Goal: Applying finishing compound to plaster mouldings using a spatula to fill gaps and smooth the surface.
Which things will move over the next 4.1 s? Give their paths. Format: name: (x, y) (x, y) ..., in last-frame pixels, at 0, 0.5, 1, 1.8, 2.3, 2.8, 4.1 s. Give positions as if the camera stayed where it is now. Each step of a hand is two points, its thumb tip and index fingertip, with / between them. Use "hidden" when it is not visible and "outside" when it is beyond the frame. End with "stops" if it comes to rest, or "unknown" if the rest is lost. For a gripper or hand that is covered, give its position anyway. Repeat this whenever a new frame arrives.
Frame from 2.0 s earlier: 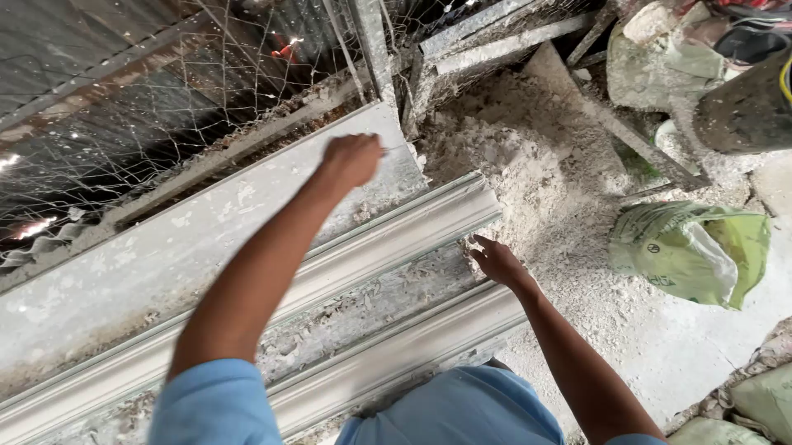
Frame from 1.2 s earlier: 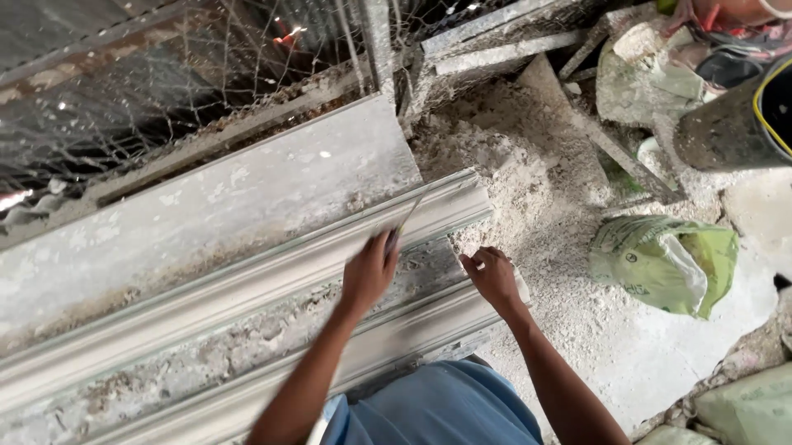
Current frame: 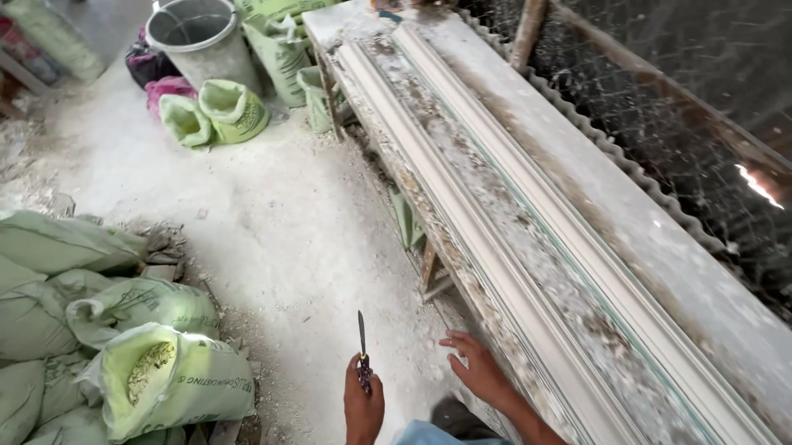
small metal spatula with purple handle: (364, 356) (343, 196) (385, 41) (420, 3) outside outside (401, 10)
left hand: (374, 376)/(361, 356) (348, 208)/(337, 197) (391, 59)/(383, 42) (427, 14)/(418, 4) (428, 4)/(418, 3) (422, 5)/outside (395, 8)/(399, 14)
right hand: (448, 358)/(441, 344) (401, 197)/(398, 191) (474, 99)/(486, 92) (457, 61)/(478, 61) stops

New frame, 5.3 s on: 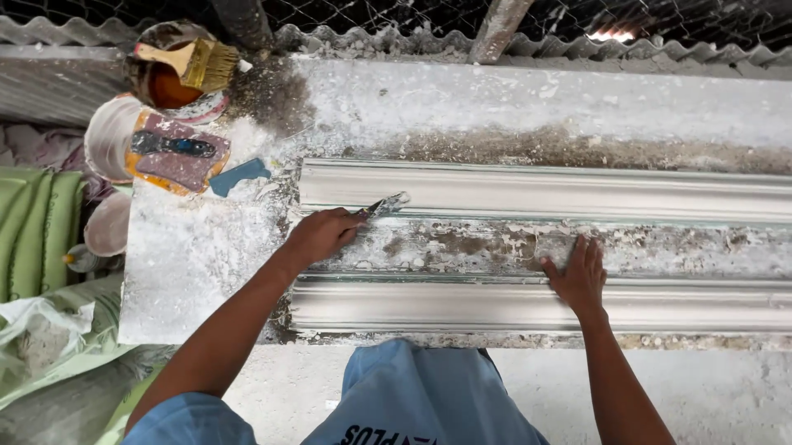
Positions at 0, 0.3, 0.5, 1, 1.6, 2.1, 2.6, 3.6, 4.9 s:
small metal spatula with purple handle: (376, 208) (361, 212) (397, 215) (489, 223) (596, 234) (731, 251) outside outside outside
left hand: (352, 233)/(363, 225) (337, 234)/(351, 227) (375, 239)/(386, 229) (472, 247)/(477, 242) (585, 246)/(583, 245) (717, 262)/(707, 260) outside outside outside
right hand: (542, 258)/(585, 235) (544, 265)/(591, 237) (544, 266)/(579, 236) (548, 270)/(583, 241) (547, 273)/(607, 252) (661, 335)/(690, 316) outside outside outside

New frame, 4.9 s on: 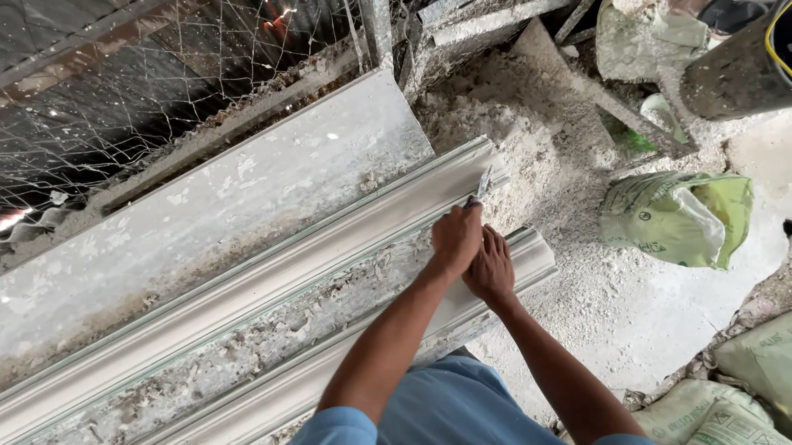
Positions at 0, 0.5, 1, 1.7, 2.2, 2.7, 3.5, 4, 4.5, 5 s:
small metal spatula with purple handle: (476, 197) (489, 193) (461, 102) (436, 114) (394, 155) (341, 350) outside outside outside outside
left hand: (473, 217)/(474, 215) (487, 212)/(488, 208) (452, 119)/(464, 104) (424, 117)/(418, 125) (392, 156)/(378, 166) (346, 375)/(317, 361) outside outside outside outside
right hand: (462, 255)/(475, 227) (466, 257)/(477, 230) (482, 253)/(488, 232) (482, 255)/(487, 234) (482, 250)/(485, 227) (475, 227)/(475, 206) outside outside outside outside

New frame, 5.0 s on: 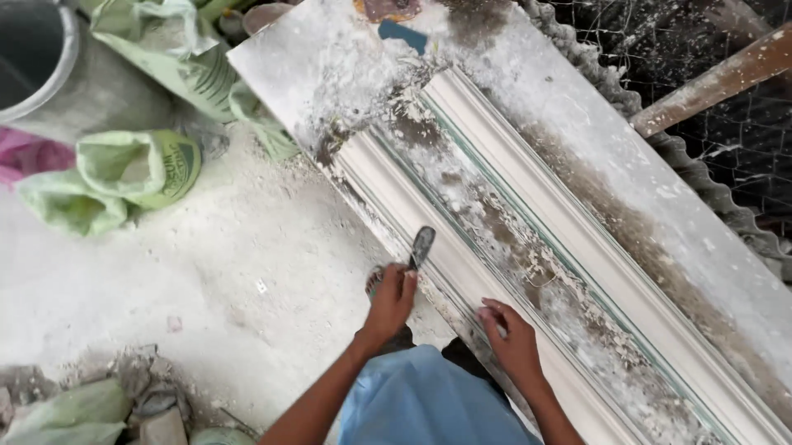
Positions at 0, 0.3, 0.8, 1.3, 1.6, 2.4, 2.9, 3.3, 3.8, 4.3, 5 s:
small metal spatula with purple handle: (413, 263) (417, 245) (454, 269) (454, 249) (474, 268) (374, 169) (384, 179) (382, 178) (385, 171) (420, 209) (468, 226)
left hand: (413, 271)/(408, 269) (419, 253)/(409, 258) (449, 267)/(444, 279) (426, 239)/(438, 218) (450, 257)/(454, 250) (358, 173)/(367, 162) (364, 180)/(366, 168) (363, 178)/(364, 166) (362, 201)/(358, 173) (371, 201)/(364, 179) (450, 225)/(450, 221)
right hand: (487, 314)/(483, 302) (463, 293)/(462, 281) (451, 299)/(464, 266) (454, 266)/(460, 243) (480, 288)/(477, 263) (388, 191)/(384, 173) (393, 195)/(386, 174) (396, 196)/(388, 178) (383, 185)/(386, 182) (420, 224)/(426, 217) (532, 371)/(554, 364)

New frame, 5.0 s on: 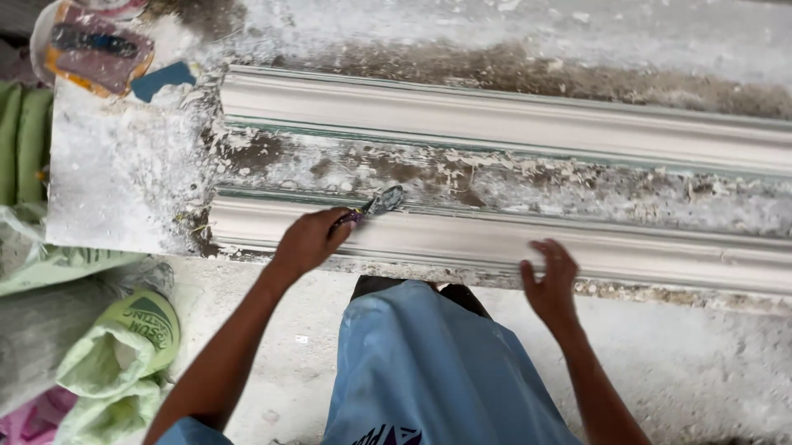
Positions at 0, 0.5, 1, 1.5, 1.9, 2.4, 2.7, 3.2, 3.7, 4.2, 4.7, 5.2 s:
small metal spatula with purple handle: (366, 209) (405, 200) (380, 204) (384, 214) (411, 215) (449, 216) (456, 219) (437, 205) (546, 214) (384, 206) (419, 218) (498, 225)
left hand: (350, 223)/(349, 217) (392, 208)/(407, 190) (346, 203)/(371, 194) (343, 219)/(371, 207) (374, 220)/(399, 208) (413, 219)/(439, 208) (423, 222)/(441, 211) (418, 209)/(428, 193) (529, 217)/(543, 209) (332, 207)/(369, 197) (377, 221)/(408, 211) (472, 224)/(485, 216)
right hand: (521, 266)/(532, 245) (514, 256)/(587, 256) (511, 256)/(581, 259) (510, 255)/(582, 258) (509, 255)/(579, 259) (510, 256)/(580, 260) (508, 256)/(580, 261) (511, 255)/(582, 260) (509, 259)/(580, 265) (507, 256)/(577, 261) stops

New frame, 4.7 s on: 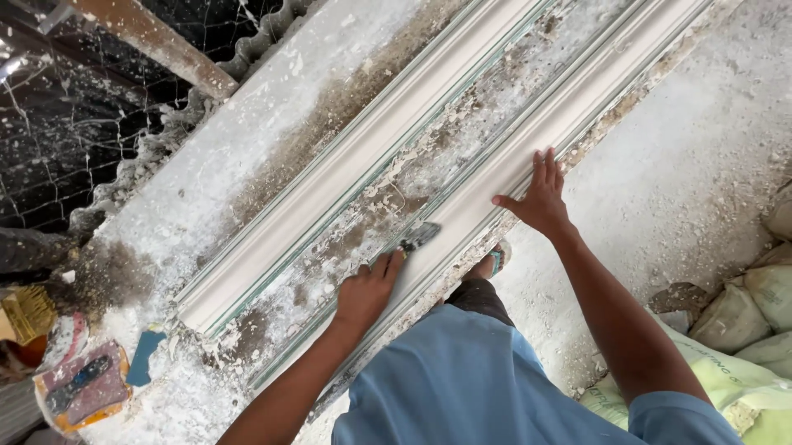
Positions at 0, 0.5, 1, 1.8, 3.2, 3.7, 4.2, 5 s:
small metal spatula with purple handle: (407, 246) (464, 191) (449, 200) (519, 137) (536, 123) (500, 152) (623, 30) outside
left hand: (382, 279)/(394, 250) (446, 210)/(449, 194) (427, 228)/(433, 205) (514, 143)/(505, 139) (533, 144)/(517, 133) (499, 164)/(485, 160) (613, 41)/(599, 51) outside
right hand: (492, 204)/(540, 153) (491, 204)/(541, 157) (495, 194)/(542, 146) (629, 114)/(667, 84) (646, 96)/(631, 109) (639, 96)/(635, 114) (630, 102)/(628, 119) (740, 9)/(725, 20)

